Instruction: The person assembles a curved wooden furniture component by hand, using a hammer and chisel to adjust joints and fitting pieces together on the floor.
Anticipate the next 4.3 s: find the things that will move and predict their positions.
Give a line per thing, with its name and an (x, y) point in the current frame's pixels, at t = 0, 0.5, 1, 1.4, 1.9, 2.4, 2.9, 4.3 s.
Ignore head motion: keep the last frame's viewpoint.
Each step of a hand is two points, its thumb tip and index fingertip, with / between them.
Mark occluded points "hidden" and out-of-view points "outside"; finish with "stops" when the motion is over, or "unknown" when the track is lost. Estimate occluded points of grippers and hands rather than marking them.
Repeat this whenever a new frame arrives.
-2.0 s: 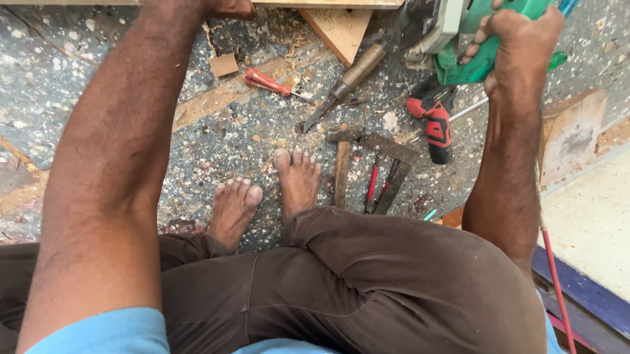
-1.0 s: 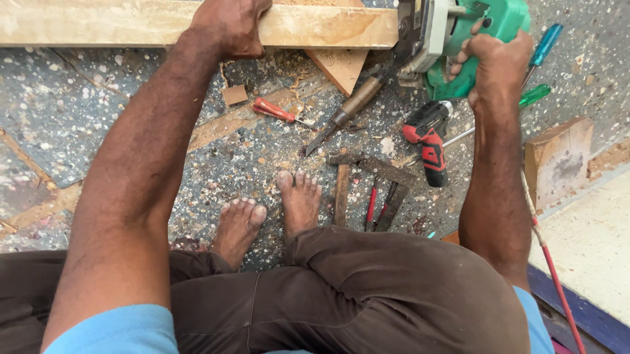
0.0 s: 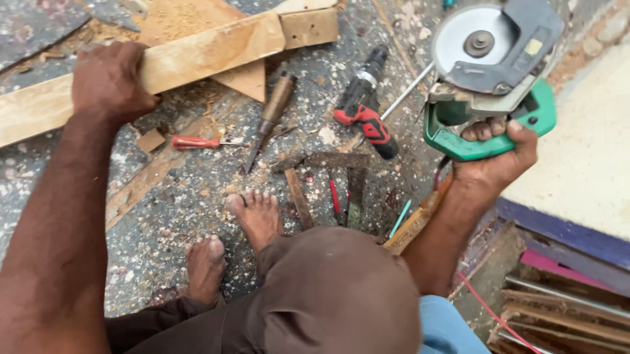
green circular saw: (492, 84) (461, 122) (448, 135) (454, 133) (465, 145) (473, 138) stops
long tan wooden plank: (98, 90) (88, 77) (78, 75) (76, 66) (65, 101) (9, 105) (17, 129) (63, 107)
curved wooden piece with tenon: (308, 20) (308, 20) (308, 20) (308, 20) (308, 20) (308, 20) (308, 20) (289, 4)
left hand: (155, 99)/(141, 60) (142, 100)/(127, 66) (138, 102)/(118, 68) (140, 96)/(115, 57) (144, 106)/(129, 60) (130, 119)/(107, 59) (134, 151)/(119, 88) (143, 96)/(127, 48)
right hand: (516, 125)/(507, 125) (475, 155)/(472, 152) (464, 166)/(459, 162) (476, 164)/(473, 162) (481, 164)/(471, 154) (455, 195)/(454, 191) (308, 97)/(332, 49) (307, 25)/outside

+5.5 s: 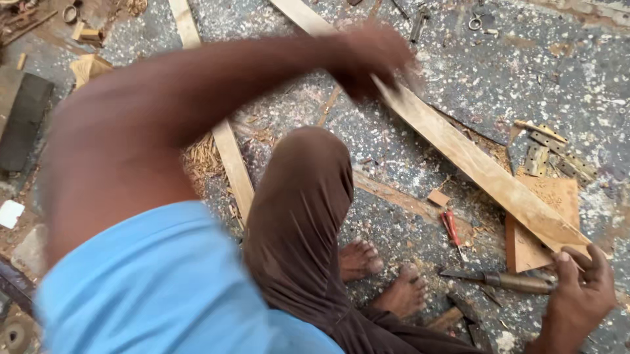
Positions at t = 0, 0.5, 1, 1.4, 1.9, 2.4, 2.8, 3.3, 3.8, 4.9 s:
long tan wooden plank: (433, 126) (429, 108) (428, 102) stops
long white-faced grooved plank: (222, 133) (222, 133) (222, 133) (221, 87) (260, 56) (290, 46) (348, 84) (342, 70) outside outside
left hand: (394, 119)/(397, 99) (293, 70)/(287, 47) (342, 142)/(338, 124) (262, 166)/(230, 160) (311, 133)/(319, 133) (350, 137)/(354, 133) (428, 202)/(434, 203) (349, 106)/(372, 114) outside outside
right hand: (563, 258)/(589, 249) (558, 221)/(578, 200) (595, 207)/(611, 190) (523, 205)/(536, 190) (513, 204)/(521, 188) (513, 205)/(524, 190) (490, 207)/(493, 200) (501, 213)/(511, 204) (464, 217)/(477, 199) (455, 180)/(459, 161)

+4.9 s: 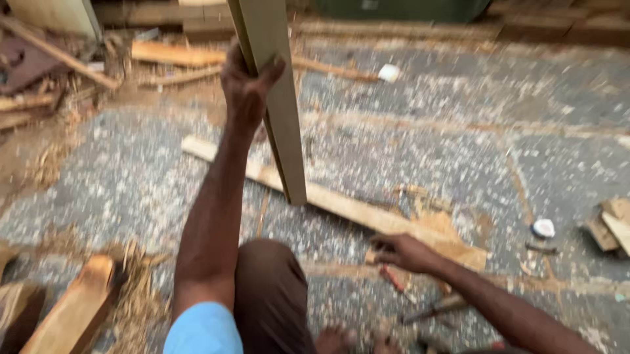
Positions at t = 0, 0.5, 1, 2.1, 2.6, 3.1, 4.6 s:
long white-faced grooved plank: (266, 54) (256, 89) (265, 141) (297, 182) (298, 192) (298, 192) (368, 208)
left hand: (280, 60)/(269, 51) (255, 85)/(257, 85) (254, 131)/(245, 131) (212, 168)/(216, 163) (274, 183)/(281, 189) (275, 185)/(280, 189) (343, 227)/(372, 205)
right hand: (375, 260)/(371, 243) (377, 264)/(372, 246) (395, 265)/(391, 245) (426, 258)/(424, 249) (461, 260)/(460, 257) (449, 253)/(452, 242) (452, 272)/(450, 233)

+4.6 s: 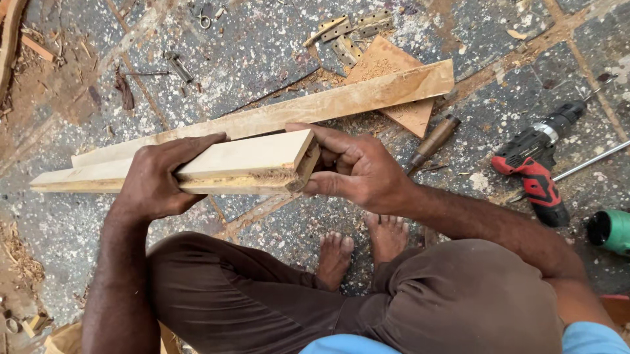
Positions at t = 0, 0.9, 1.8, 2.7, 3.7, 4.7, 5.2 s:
long tan wooden plank: (271, 118) (271, 118) (271, 118) (271, 118) (267, 112) (255, 123) (255, 123)
long white-faced grooved plank: (192, 165) (196, 167) (204, 213) (214, 208) (208, 163) stops
left hand: (213, 183)/(221, 137) (217, 185)/(226, 139) (219, 219)/(218, 177) (224, 214)/(227, 168) (264, 169)/(262, 147) (394, 83)/(379, 37) (398, 86)/(383, 56)
right hand: (308, 189)/(292, 130) (333, 152)/(307, 129) (337, 229)/(320, 190) (370, 191)/(359, 177) (424, 79)/(441, 57) unknown

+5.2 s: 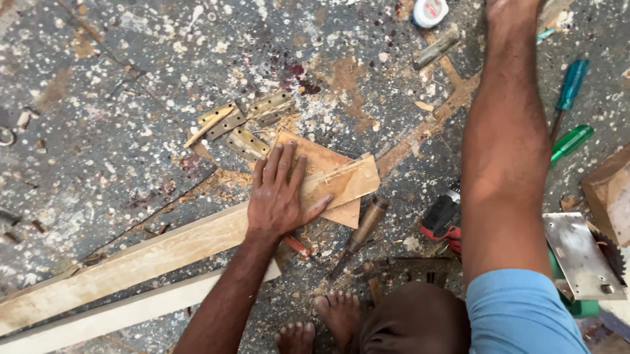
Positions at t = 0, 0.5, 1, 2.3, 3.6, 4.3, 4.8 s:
curved wooden piece with tenon: hidden hidden (294, 187) (178, 352) (220, 295) (225, 268) (235, 266)
left hand: (328, 199)/(301, 156) (316, 199)/(291, 162) (184, 219)/(219, 169) (152, 300)/(162, 323) (152, 280)/(196, 255) (165, 263)/(198, 219) (181, 252)/(192, 216)

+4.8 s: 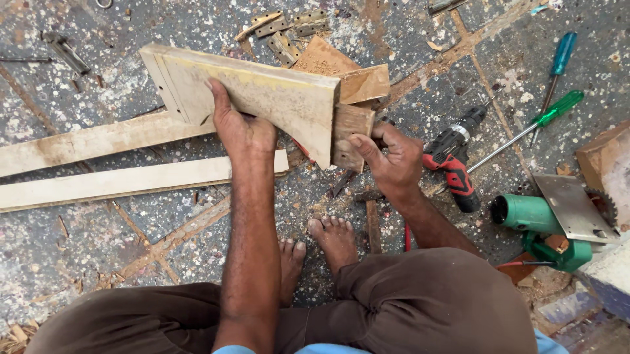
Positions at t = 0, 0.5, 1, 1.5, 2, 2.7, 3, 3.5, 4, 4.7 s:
curved wooden piece with tenon: (256, 98) (261, 99) (268, 101) (242, 116) (213, 131) (238, 123) (242, 122) (257, 127) stops
left hand: (210, 83)/(223, 67) (210, 86)/(223, 79) (217, 85)/(234, 78) (193, 104)/(219, 89) (192, 84)/(195, 89) (207, 92)/(223, 90) (205, 92)/(231, 92) (224, 85)/(255, 81) (223, 87)/(251, 82) (221, 81)/(250, 84)
right hand: (355, 138)/(359, 136) (349, 153)/(354, 116) (355, 154)/(356, 123) (350, 151)/(352, 136) (345, 163)/(348, 132) (356, 163)/(355, 149) (363, 157)/(357, 145) (343, 178)/(343, 163) (353, 168)/(345, 156) (355, 164)/(347, 150)

